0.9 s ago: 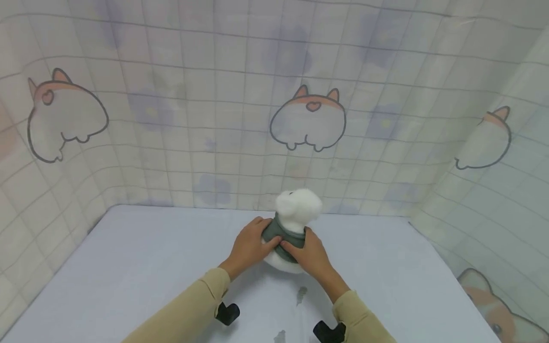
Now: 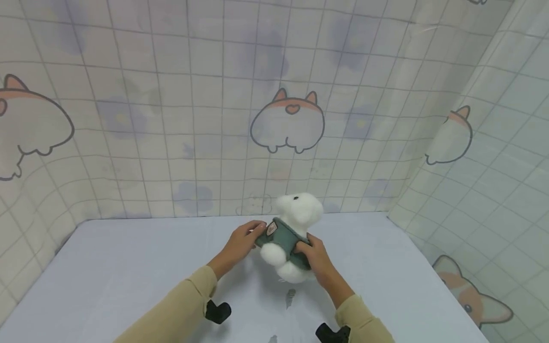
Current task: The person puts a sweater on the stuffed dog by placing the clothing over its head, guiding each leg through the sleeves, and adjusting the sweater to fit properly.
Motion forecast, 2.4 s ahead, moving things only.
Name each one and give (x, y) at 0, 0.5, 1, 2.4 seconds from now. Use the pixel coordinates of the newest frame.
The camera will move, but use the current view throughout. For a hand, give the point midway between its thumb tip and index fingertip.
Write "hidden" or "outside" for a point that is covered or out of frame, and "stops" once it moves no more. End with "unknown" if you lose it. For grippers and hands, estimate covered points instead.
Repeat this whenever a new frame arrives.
white stuffed dog in green sweater: (290, 236) (283, 232) (278, 225) (260, 216)
left hand: (266, 222) (264, 228) (261, 224) (250, 224)
right hand: (292, 239) (286, 237) (287, 227) (272, 224)

